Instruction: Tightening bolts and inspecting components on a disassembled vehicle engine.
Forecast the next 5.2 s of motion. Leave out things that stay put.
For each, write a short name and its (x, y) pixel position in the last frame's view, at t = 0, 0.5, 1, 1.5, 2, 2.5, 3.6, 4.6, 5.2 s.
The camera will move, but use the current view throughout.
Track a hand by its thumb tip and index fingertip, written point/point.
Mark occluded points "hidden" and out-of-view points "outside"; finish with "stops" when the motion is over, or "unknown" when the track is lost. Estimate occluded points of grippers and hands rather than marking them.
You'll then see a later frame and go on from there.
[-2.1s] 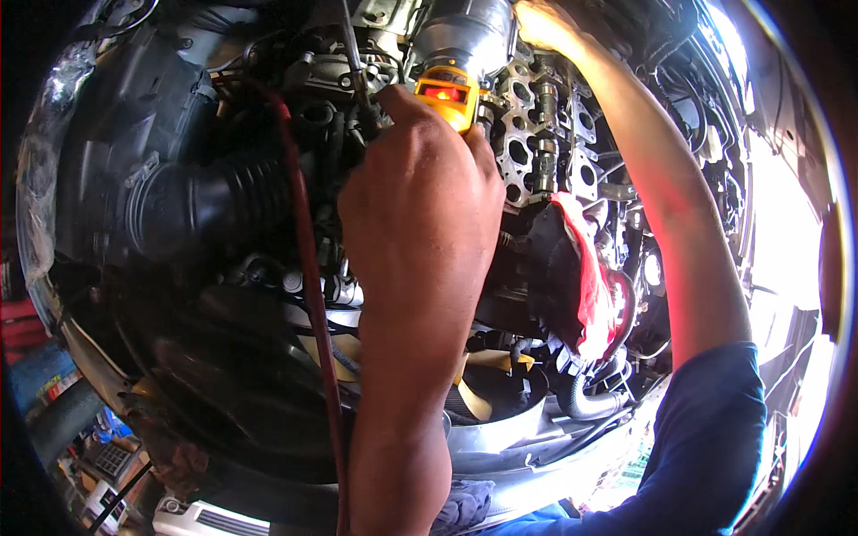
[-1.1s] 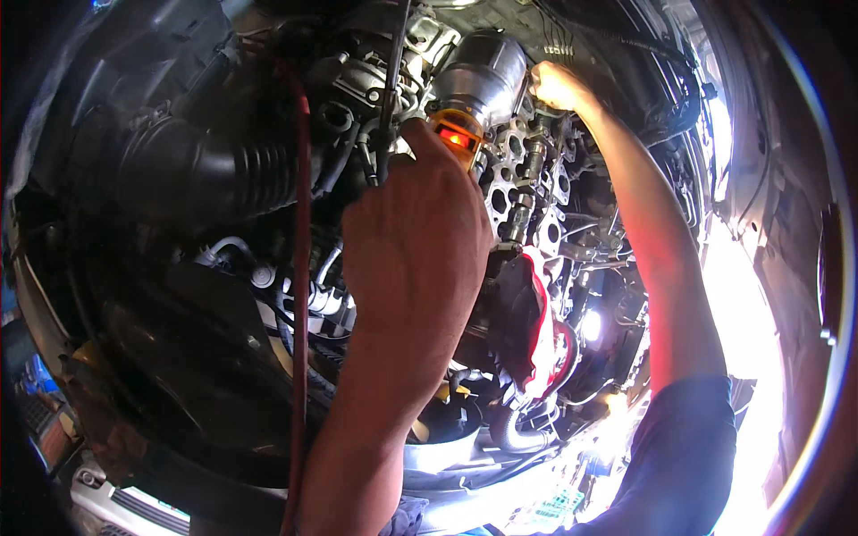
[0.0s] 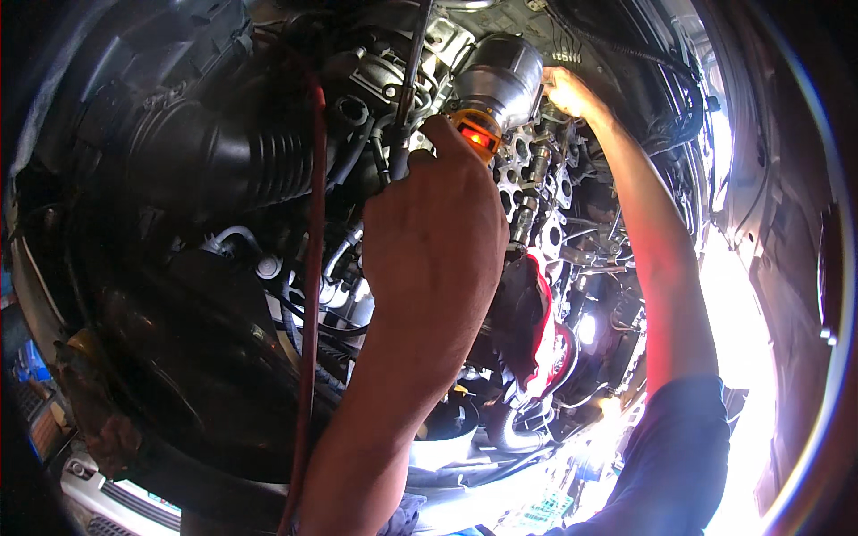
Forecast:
left hand: (479, 177)/(435, 150) (476, 175)/(430, 145) (478, 176)/(429, 148) (477, 177)/(429, 155) (485, 173)/(441, 151) (492, 176)/(446, 158) (464, 182)/(448, 160) (482, 176)/(439, 159) (459, 176)/(446, 161)
right hand: (539, 90)/(532, 73) (547, 96)/(542, 92) (545, 94)/(540, 96) (536, 89)/(539, 89) stops

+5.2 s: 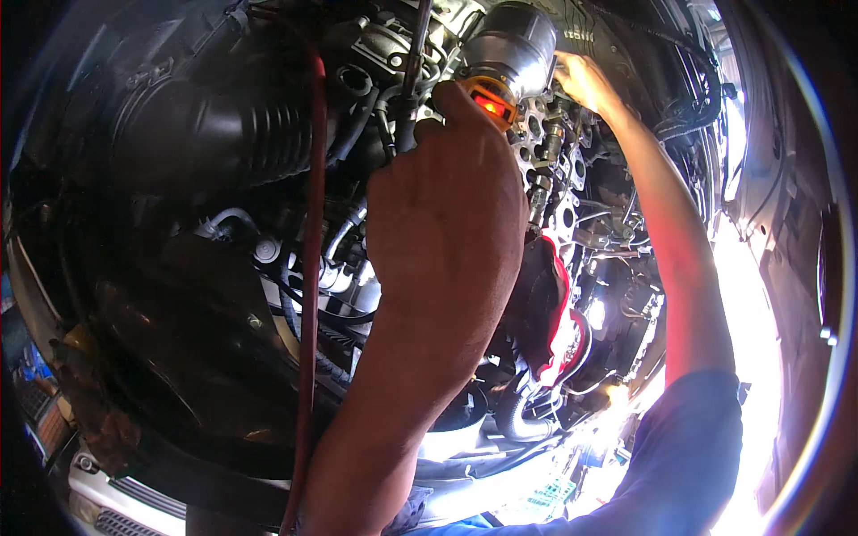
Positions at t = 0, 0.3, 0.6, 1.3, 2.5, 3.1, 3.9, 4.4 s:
left hand: (471, 151)/(457, 134) (493, 149)/(446, 124) (488, 151)/(442, 132) (497, 149)/(450, 129) (476, 147)/(460, 135) (500, 145)/(457, 128) stops

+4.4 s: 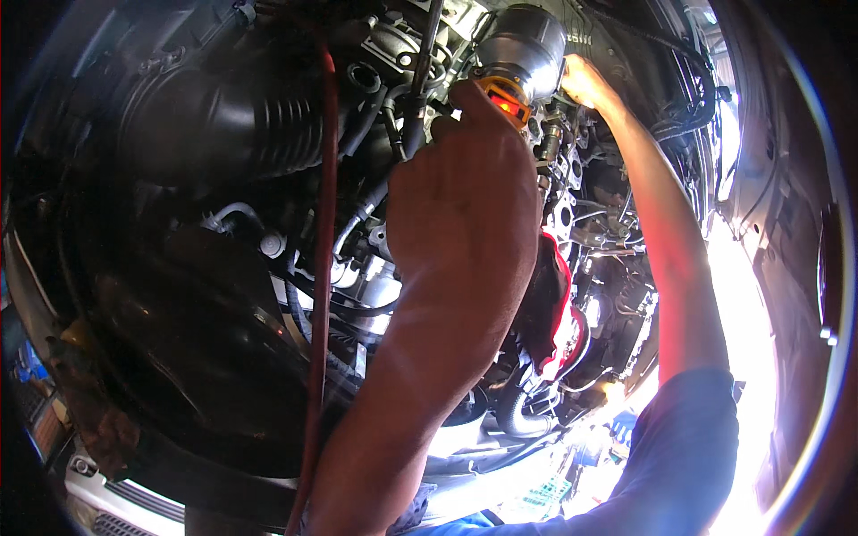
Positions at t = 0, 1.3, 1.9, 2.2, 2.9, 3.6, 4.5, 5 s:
left hand: (503, 147)/(460, 126) (484, 148)/(465, 132) (503, 141)/(454, 122) (478, 147)/(460, 129) (491, 143)/(464, 115) (483, 139)/(466, 125) (490, 143)/(466, 119) (492, 143)/(465, 121)

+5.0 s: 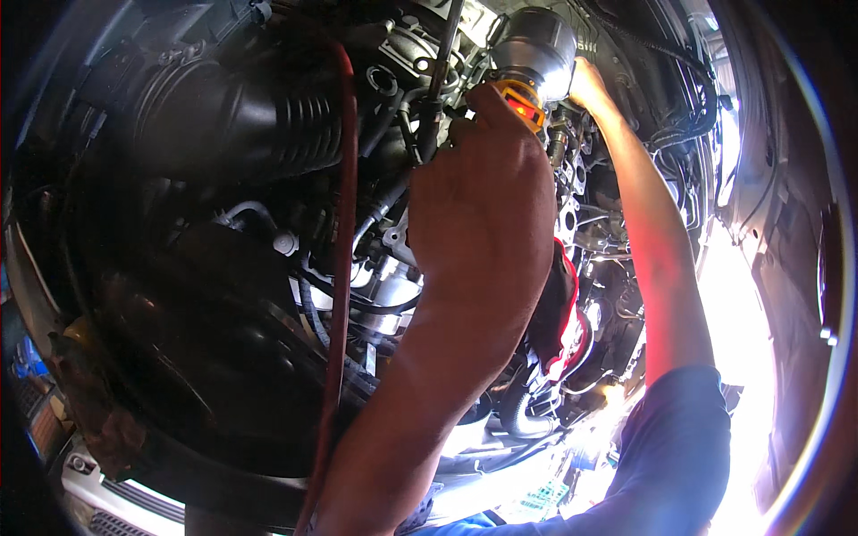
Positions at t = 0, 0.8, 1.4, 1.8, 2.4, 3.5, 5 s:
right hand: (556, 76)/(557, 76) (555, 75)/(555, 74) (560, 75)/(557, 69) (565, 75)/(555, 63) (564, 85)/(555, 80) (565, 78)/(554, 71) (574, 83)/(572, 81)

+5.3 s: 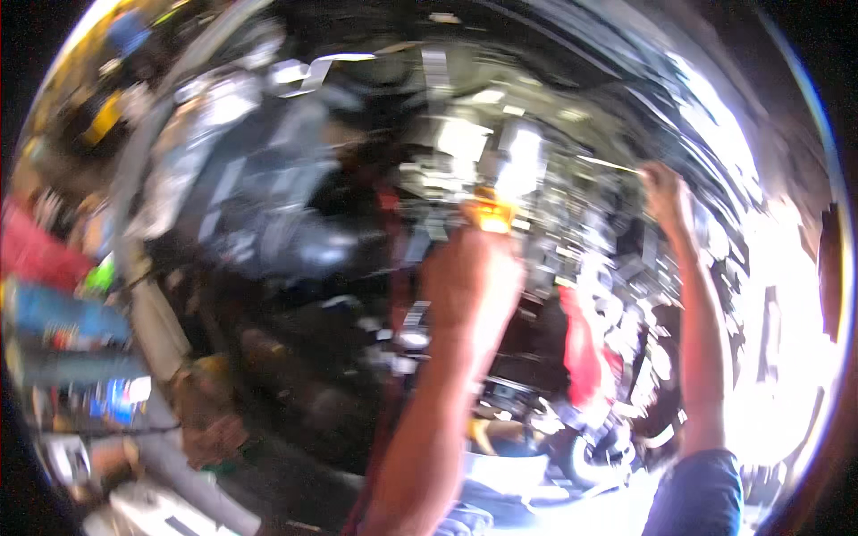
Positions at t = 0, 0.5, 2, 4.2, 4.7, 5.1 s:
yellow-handled work light: (495, 212) (465, 204) (515, 245) hidden (484, 227) (484, 227)
red air hose: (398, 315) (398, 315) (398, 315) (403, 365) (452, 381) (437, 382)
slim metal wrench: (614, 166) (691, 341) hidden hidden hidden hidden
left hand: (504, 242)/(483, 251) (473, 225)/(434, 198) (538, 258)/(509, 240) (520, 236)/(516, 208) (566, 241)/(556, 218) (564, 251)/(549, 227)
right hand: (643, 177)/(643, 169) (697, 369)/(691, 369) (664, 360)/(675, 351) (639, 378)/(648, 362) (661, 370)/(660, 362) (649, 309)/(648, 296)

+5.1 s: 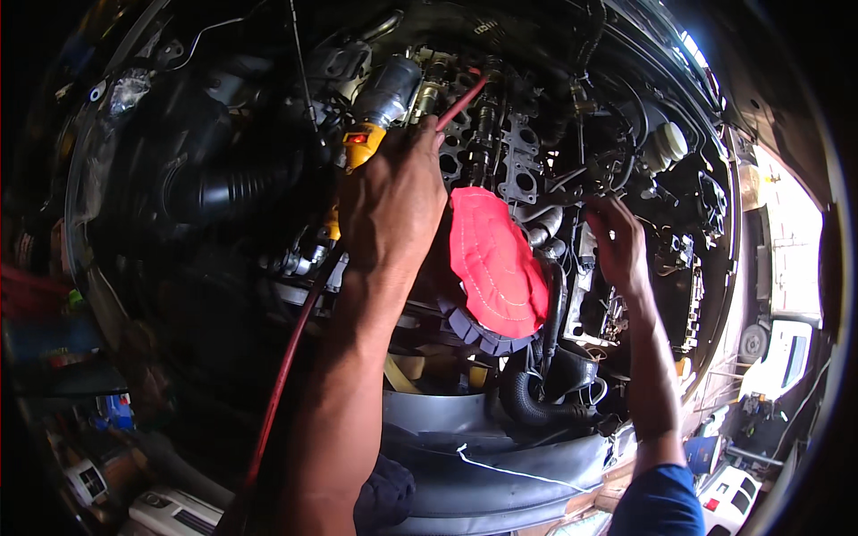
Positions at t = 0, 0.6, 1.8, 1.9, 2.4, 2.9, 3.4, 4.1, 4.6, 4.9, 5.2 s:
red air hose: (310, 303) (391, 275) (365, 288) stops
dirty brown rag: (143, 378) (143, 378) (143, 378) (143, 378) (143, 378) (143, 378) (143, 378) (143, 378) (143, 378) (149, 381) (110, 340)
left hand: (443, 142)/(429, 122) (459, 157)/(440, 93) (471, 185)/(430, 176) (476, 186)/(433, 197) (475, 171)/(436, 181) (449, 152)/(435, 146) (461, 163)/(413, 180) (501, 177)/(459, 200) (490, 182)/(447, 201) (500, 185)/(462, 196) (481, 190)/(451, 193)
right hand: (594, 215)/(591, 201) (478, 69)/(475, 63) (493, 202)/(489, 158) (479, 268)/(480, 203) (638, 293)/(638, 270) (549, 486)/(569, 460) (628, 432)/(653, 410) (560, 325)/(563, 281) (140, 342)/(128, 335) (159, 367)/(137, 372) (123, 295)/(104, 294)

